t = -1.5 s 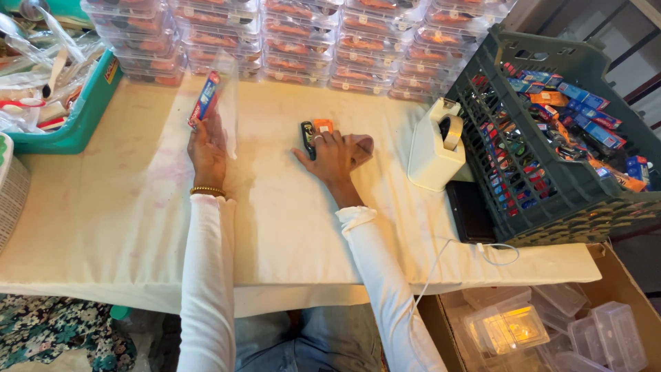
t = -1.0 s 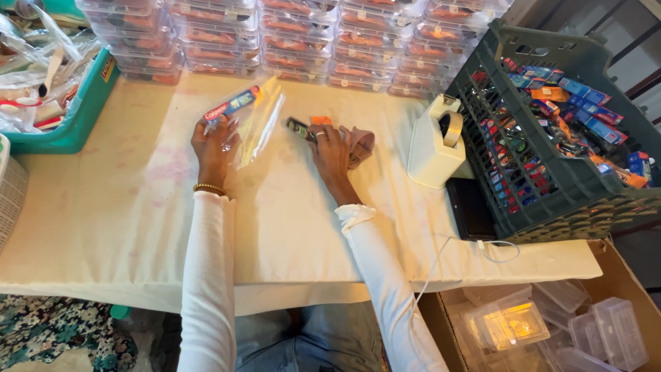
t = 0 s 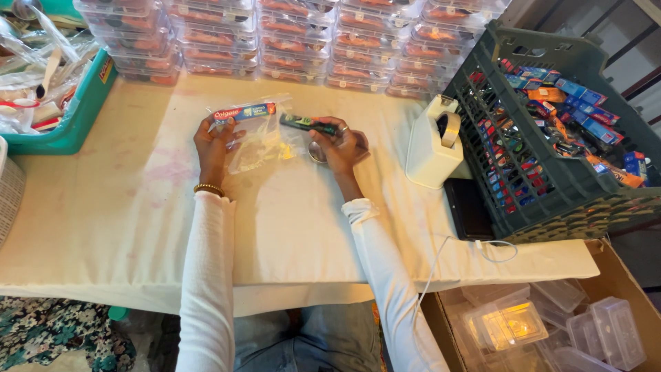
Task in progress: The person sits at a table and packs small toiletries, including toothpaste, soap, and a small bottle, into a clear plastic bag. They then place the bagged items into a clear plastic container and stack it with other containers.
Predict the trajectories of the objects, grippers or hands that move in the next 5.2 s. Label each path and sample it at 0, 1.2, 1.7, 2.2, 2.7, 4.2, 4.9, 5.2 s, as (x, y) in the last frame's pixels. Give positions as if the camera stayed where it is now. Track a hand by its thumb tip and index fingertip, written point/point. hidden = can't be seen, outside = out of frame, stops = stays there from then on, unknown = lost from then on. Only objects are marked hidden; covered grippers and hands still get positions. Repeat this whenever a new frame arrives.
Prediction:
clear plastic bag: (256, 134) (270, 141) (235, 102) (233, 103) (254, 116) (274, 136) stops
Colgate toothpaste box: (245, 113) (263, 119) (207, 99) (210, 100) (228, 104) (261, 118) (260, 114) (264, 118)
small dark bottle with green label: (308, 124) (260, 131) (222, 104) (222, 107) (234, 117) (261, 129) stops
orange soap packet: (319, 123) (319, 123) (319, 125) (311, 127) (320, 125) (293, 140) (287, 143) (281, 148)
left hand: (232, 119)/(225, 114) (255, 137)/(245, 117) (211, 118)/(207, 115) (219, 122)/(208, 116) (233, 125)/(220, 114) (261, 141)/(245, 122) (258, 141)/(245, 121) (257, 146)/(248, 122)
right hand: (314, 133)/(323, 119) (306, 145)/(302, 138) (320, 131)/(327, 133) (321, 158)/(320, 135) (325, 138)/(332, 122) (321, 131)/(324, 128) (317, 142)/(318, 131) (312, 146)/(312, 139)

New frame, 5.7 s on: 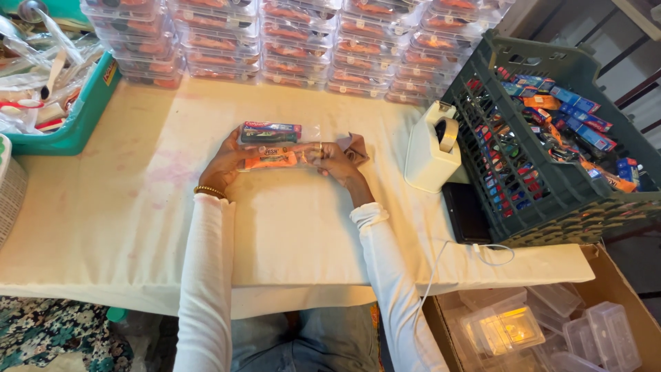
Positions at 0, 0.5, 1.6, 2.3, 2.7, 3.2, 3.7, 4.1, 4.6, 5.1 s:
clear plastic bag: (279, 146) (279, 146) (286, 145) (295, 155) (318, 135) (314, 133) (296, 136) stops
Colgate toothpaste box: (272, 127) (271, 127) (280, 127) (297, 140) (343, 129) (337, 134) (315, 134) (311, 139) stops
small dark bottle with green label: (268, 136) (268, 136) (275, 136) (291, 149) (320, 137) (316, 139) (298, 140) stops
orange soap packet: (271, 158) (268, 155) (270, 151) (275, 163) (299, 143) (297, 140) (282, 143) stops
small round silver tin: hidden hidden hidden hidden hidden (264, 133) (231, 122) stops
left hand: (262, 150)/(253, 124) (261, 151)/(253, 126) (261, 153)/(258, 129) (264, 149)/(272, 133) (279, 138)/(276, 120) (273, 143)/(265, 122) (260, 124)/(258, 109) (257, 123)/(256, 115) (277, 133)/(273, 112) (269, 125)/(271, 116)
right hand: (307, 162)/(299, 150) (303, 154)/(296, 146) (326, 138)/(335, 117) (309, 148)/(300, 144) (324, 134)/(334, 123) (322, 134)/(331, 126) (303, 138)/(316, 123) (319, 129)/(322, 116) (324, 128)/(325, 125) (326, 125)/(329, 113)

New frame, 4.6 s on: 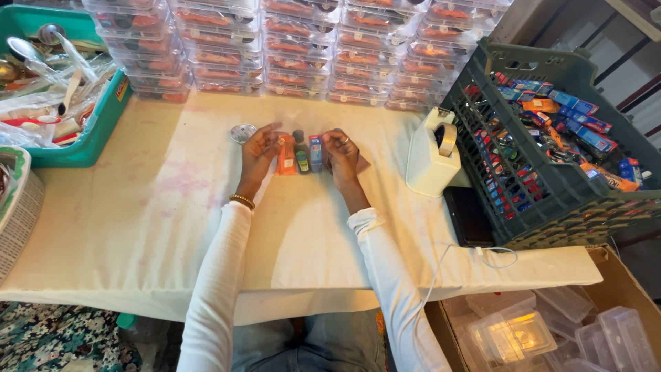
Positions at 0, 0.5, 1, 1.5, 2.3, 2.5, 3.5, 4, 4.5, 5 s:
clear plastic bag: (301, 146) (298, 147) (299, 148) (294, 146) (292, 147) (293, 147) (288, 152) stops
Colgate toothpaste box: (316, 152) (314, 151) (315, 147) (311, 150) (309, 150) (309, 150) (305, 154) (302, 158) stops
small dark bottle with green label: (302, 152) (299, 153) (299, 152) (296, 152) (295, 152) (295, 151) (290, 155) stops
orange soap packet: (286, 154) (284, 154) (283, 155) (279, 155) (277, 154) (277, 153) (272, 158) stops
left hand: (282, 143)/(277, 123) (274, 136)/(275, 127) (274, 136)/(277, 132) (268, 132)/(271, 126) (268, 130)/(266, 125) (265, 129)/(265, 125) (251, 132)/(256, 134) (263, 133)/(248, 124) (266, 132)/(263, 124) (263, 135)/(268, 122)
right hand: (328, 138)/(328, 134) (329, 134)/(331, 123) (298, 157)/(306, 137) (322, 135)/(323, 124) (325, 135)/(322, 127) (325, 134)/(323, 129) (322, 147)/(321, 147) (320, 151)/(324, 151) (323, 137)/(324, 139) (321, 147)/(324, 133)

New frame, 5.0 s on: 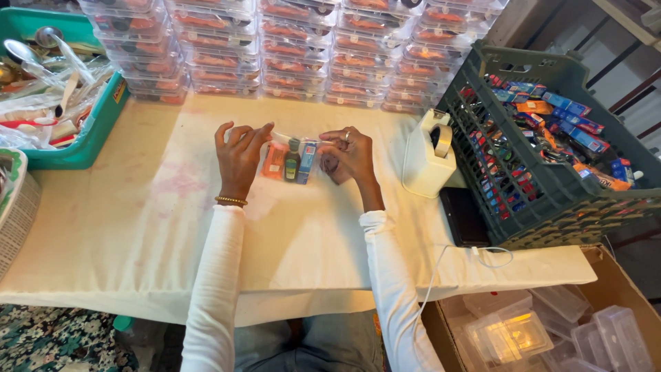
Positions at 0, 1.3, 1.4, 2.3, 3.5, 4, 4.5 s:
clear plastic bag: (289, 158) (282, 141) (282, 140) (287, 143) (292, 138) stops
Colgate toothpaste box: (307, 161) (298, 140) (298, 139) (301, 143) (308, 138) stops
small dark bottle with green label: (292, 160) (286, 140) (286, 139) (287, 141) (295, 132) stops
orange soap packet: (274, 160) (270, 137) (269, 137) (268, 133) (278, 133) stops
left hand: (263, 137)/(268, 124) (261, 157)/(265, 150) (258, 155)/(265, 149) (280, 153)/(281, 131) (302, 171)/(300, 148) stops
right hand: (321, 148)/(324, 135) (306, 166)/(312, 158) (309, 163)/(313, 157) (308, 184)/(313, 164) unknown

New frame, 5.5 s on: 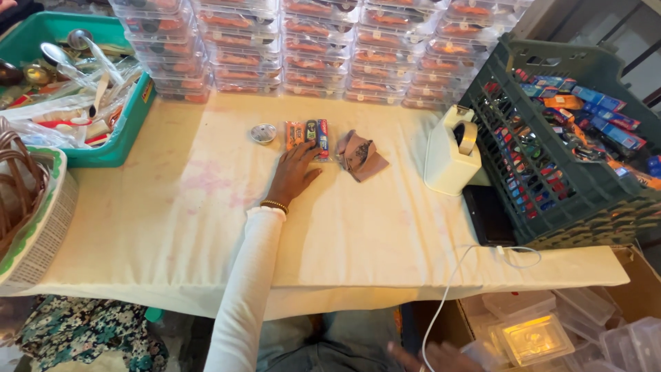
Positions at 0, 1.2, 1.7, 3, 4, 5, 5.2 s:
clear plastic bag: (307, 139) (307, 139) (307, 139) (307, 133) (302, 132) (320, 138) (324, 139)
Colgate toothpaste box: (323, 138) hidden hidden (319, 126) (315, 126) (329, 125) (333, 125)
small dark bottle with green label: (311, 133) (311, 133) (311, 133) (308, 129) (304, 128) (320, 131) (325, 131)
orange soap packet: (294, 134) hidden hidden (292, 134) (289, 133) (309, 141) (315, 144)
clear hinged plastic container: hidden (311, 142) (296, 143) (213, 105) (215, 105) (214, 104) (237, 100)
left hand: (320, 172)/(318, 150) (251, 130)/(267, 114) (256, 130)/(271, 123) (228, 136)/(215, 130) (231, 136)/(217, 130) (233, 134)/(217, 128) (242, 131)/(229, 120)
right hand: outside/(434, 345) (349, 125)/(347, 117) (338, 121)/(331, 123) (308, 149)/(341, 134) (301, 149)/(318, 139) (335, 143)/(345, 141) (340, 143)/(345, 143)

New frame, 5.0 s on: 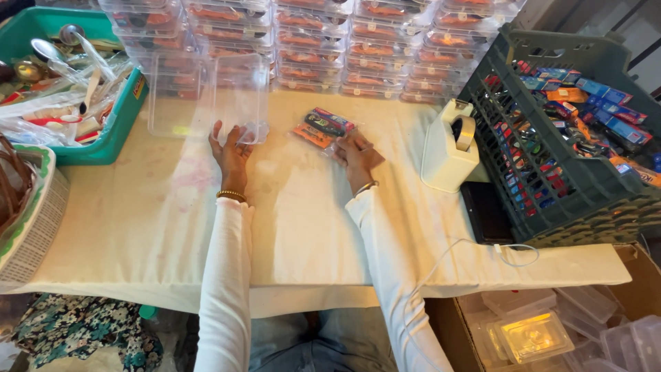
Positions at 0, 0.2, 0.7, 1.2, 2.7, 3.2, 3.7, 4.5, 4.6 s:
clear plastic bag: (324, 133) (329, 134) (335, 131) (383, 116) (304, 141) (305, 145) stops
Colgate toothpaste box: (334, 120) (338, 120) (346, 122) (398, 101) (302, 123) (307, 128) (308, 134) (307, 139) (309, 140)
small dark bottle with green label: (324, 126) (330, 126) (332, 127) (387, 110) (301, 135) (303, 142) (304, 146) (306, 151) (307, 151)
orange soap packet: (313, 136) (319, 140) (325, 138) (376, 124) (301, 151) (306, 157) stops
clear hinged plastic container: (217, 99) (240, 95) (291, 112) (305, 140) (306, 145) stops
brown folded cloth: (372, 156) (372, 156) (372, 156) (374, 154) (362, 127) stops
left hand: (237, 130)/(220, 123) (245, 126)/(233, 115) (273, 136)/(265, 126) (277, 135)/(268, 128) (270, 133)/(270, 123) (294, 158)/(289, 131) (298, 158)/(291, 134) (296, 162)/(292, 143) (296, 162)/(292, 145)
right hand: (340, 138)/(351, 136) (345, 138)/(350, 138) (355, 137)/(355, 137) (405, 129)/(411, 125) (331, 134)/(333, 129) (335, 139)/(335, 127) (335, 147)/(335, 133) (327, 161)/(317, 135) (323, 162)/(317, 136)

